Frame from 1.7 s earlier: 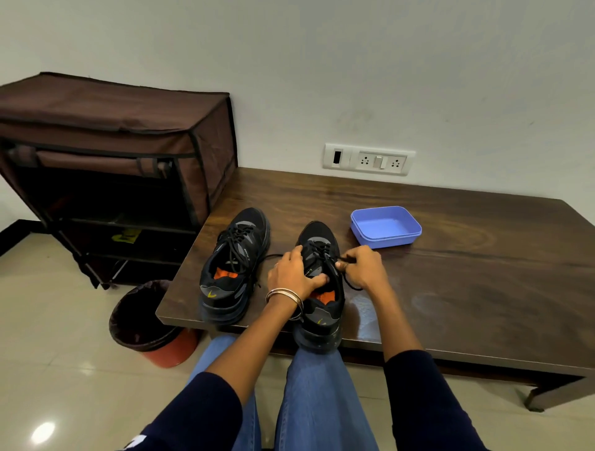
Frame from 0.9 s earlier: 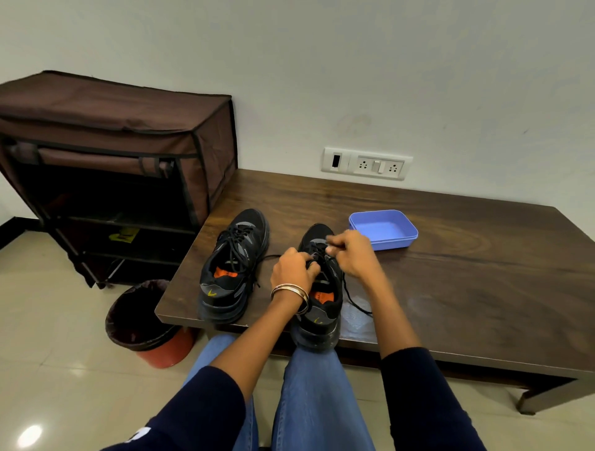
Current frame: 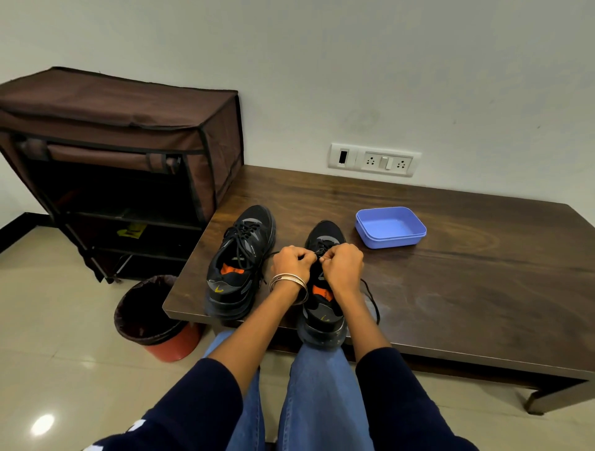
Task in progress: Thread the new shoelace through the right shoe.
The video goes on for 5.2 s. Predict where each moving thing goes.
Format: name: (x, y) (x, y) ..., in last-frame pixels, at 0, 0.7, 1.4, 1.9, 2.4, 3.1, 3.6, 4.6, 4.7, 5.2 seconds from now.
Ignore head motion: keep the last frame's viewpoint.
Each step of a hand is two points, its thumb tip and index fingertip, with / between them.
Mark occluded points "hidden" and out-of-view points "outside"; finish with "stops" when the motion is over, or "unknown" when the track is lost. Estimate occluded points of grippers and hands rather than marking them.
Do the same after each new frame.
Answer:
black shoelace: (321, 256) (319, 256) (322, 256) (306, 245) (312, 247) (303, 261) (296, 271) (325, 226) (329, 213) (331, 235)
left hand: (311, 255)/(315, 260) (312, 255)/(315, 253) (315, 252)/(315, 258) (271, 206)/(278, 207) (298, 225)/(300, 227) (296, 243)/(296, 252) (295, 249)/(294, 260) (301, 155)/(316, 187) (285, 157)/(299, 186) (305, 217)/(297, 221)
right hand: (324, 256)/(323, 258) (327, 256)/(328, 260) (327, 261)/(335, 238) (320, 285)/(374, 251) (323, 283)/(379, 257) (321, 287)/(336, 270) (321, 287)/(338, 271) (332, 212)/(314, 225) (345, 223)/(331, 231) (372, 238)/(370, 236)

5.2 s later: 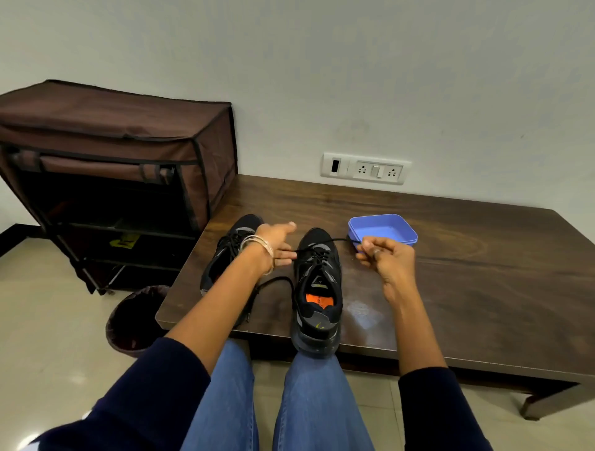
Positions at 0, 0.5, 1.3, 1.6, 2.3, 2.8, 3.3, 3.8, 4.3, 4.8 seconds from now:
black shoelace: (324, 243) (321, 255) (326, 266) (328, 266) (341, 265) (339, 257) (334, 272) (346, 268) (321, 263) (315, 264)
left hand: (298, 225)/(290, 230) (314, 251)/(313, 254) (321, 267)/(323, 271) (322, 271)/(323, 272) (315, 281)/(302, 248) (317, 281)/(297, 249) (314, 280)/(298, 253) (319, 275)/(311, 263) (312, 265)/(312, 263) (307, 263)/(308, 262)
right hand: (364, 245)/(362, 243) (320, 267)/(330, 260) (329, 274)/(330, 267) (336, 264)/(327, 271) (391, 229)/(386, 230) (379, 231)/(372, 236) (338, 267)/(339, 275) (370, 246)/(371, 256) (333, 262)/(326, 257) (324, 266)/(323, 270)

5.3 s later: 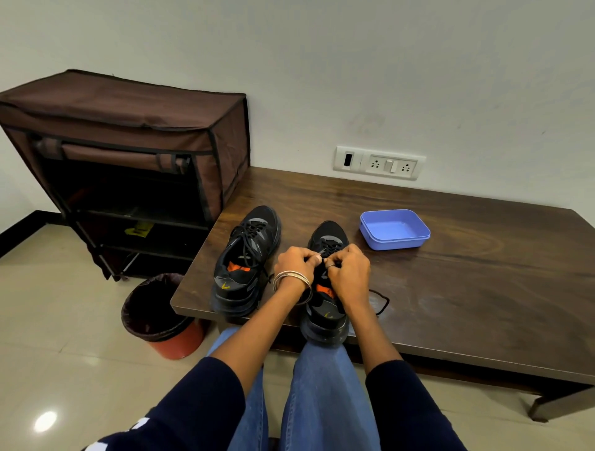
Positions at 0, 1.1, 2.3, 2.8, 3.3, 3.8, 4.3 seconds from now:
black shoelace: (325, 257) (324, 261) (307, 238) (304, 263) (316, 260) (313, 257) (341, 222)
left hand: (318, 255)/(319, 256) (318, 259)/(318, 261) (286, 215)/(290, 213) (294, 246)/(295, 260) (308, 252)/(309, 262) (316, 240)/(309, 247) (322, 161)/(336, 185)
right hand: (331, 259)/(330, 264) (323, 266)/(327, 258) (324, 273)/(376, 256) (323, 276)/(355, 267) (325, 276)/(350, 269) (325, 275)/(348, 268) (342, 210)/(322, 227)

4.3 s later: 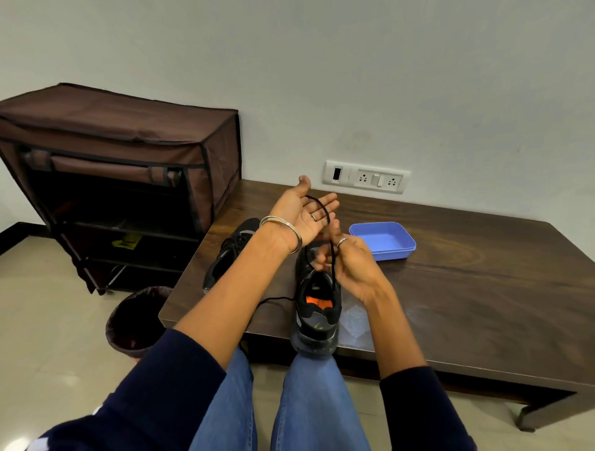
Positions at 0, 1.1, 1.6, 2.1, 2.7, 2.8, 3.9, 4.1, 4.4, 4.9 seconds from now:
black shoelace: (329, 234) (324, 257) (326, 276) (328, 276) stops
left hand: (311, 176)/(324, 199) (322, 254)/(323, 253) (320, 275)/(322, 276) (322, 275)/(323, 277) (327, 278)/(328, 279) (327, 278)/(328, 278) (329, 278)/(328, 275) (328, 279)/(329, 277) (324, 280)/(327, 277) (325, 275)/(327, 275)
right hand: (330, 222)/(311, 239) (328, 254)/(330, 254) (326, 282)/(330, 274) (329, 281)/(331, 271) (338, 280)/(331, 273) (337, 280)/(332, 274) (333, 279)/(333, 275) (333, 280)/(334, 276) (324, 287)/(331, 277) (331, 279)/(335, 273)

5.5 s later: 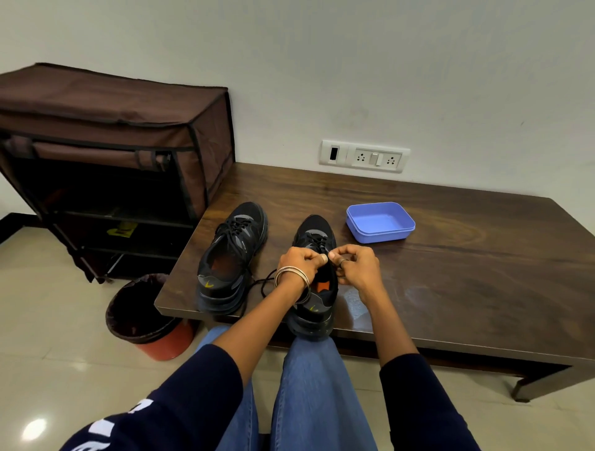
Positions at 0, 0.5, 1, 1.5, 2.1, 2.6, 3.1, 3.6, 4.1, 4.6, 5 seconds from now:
black shoelace: (327, 255) (346, 255) (338, 245) (341, 261) (324, 253) (322, 249) (316, 245) (331, 236) (321, 244) (317, 247) (338, 252)
left hand: (328, 259)/(324, 262) (314, 264)/(310, 249) (313, 265)/(293, 236) (309, 258)/(305, 256) (293, 255)/(296, 265) (301, 246)/(306, 245) (304, 241)/(321, 232) (318, 244)/(317, 244) (319, 236)/(306, 249) (314, 240)/(304, 253) (314, 237)/(306, 250)
right hand: (334, 255)/(331, 258) (406, 223)/(404, 226) (362, 236)/(357, 238) (378, 259)/(390, 256) (332, 248)/(332, 272) (329, 248)/(330, 242) (314, 252)/(309, 249) (352, 217)/(345, 217) (325, 255)/(314, 242) (320, 252)/(322, 255) (396, 229)/(359, 249)

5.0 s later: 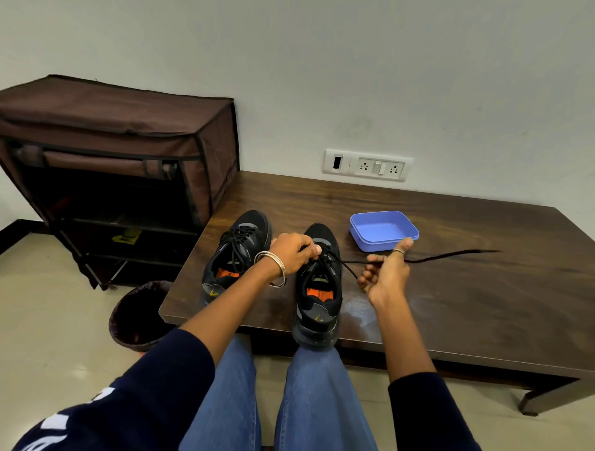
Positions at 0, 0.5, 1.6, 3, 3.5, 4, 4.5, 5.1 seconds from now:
black shoelace: (343, 261) (323, 257) (322, 263) (326, 245) (324, 247) (326, 250) (327, 251) (320, 256)
left hand: (319, 246)/(311, 259) (322, 245)/(315, 250) (300, 261)/(297, 273) (326, 244)/(322, 238) (324, 249)/(327, 242) (321, 249)/(318, 245) (321, 255)/(314, 258) (323, 242)/(322, 254)
right hand: (401, 238)/(364, 258) (322, 265)/(325, 254) (356, 268)/(350, 274) (327, 250)/(321, 239) (324, 254)/(323, 246) (327, 239)/(322, 244) (335, 244)/(331, 243) (319, 261)/(324, 250)

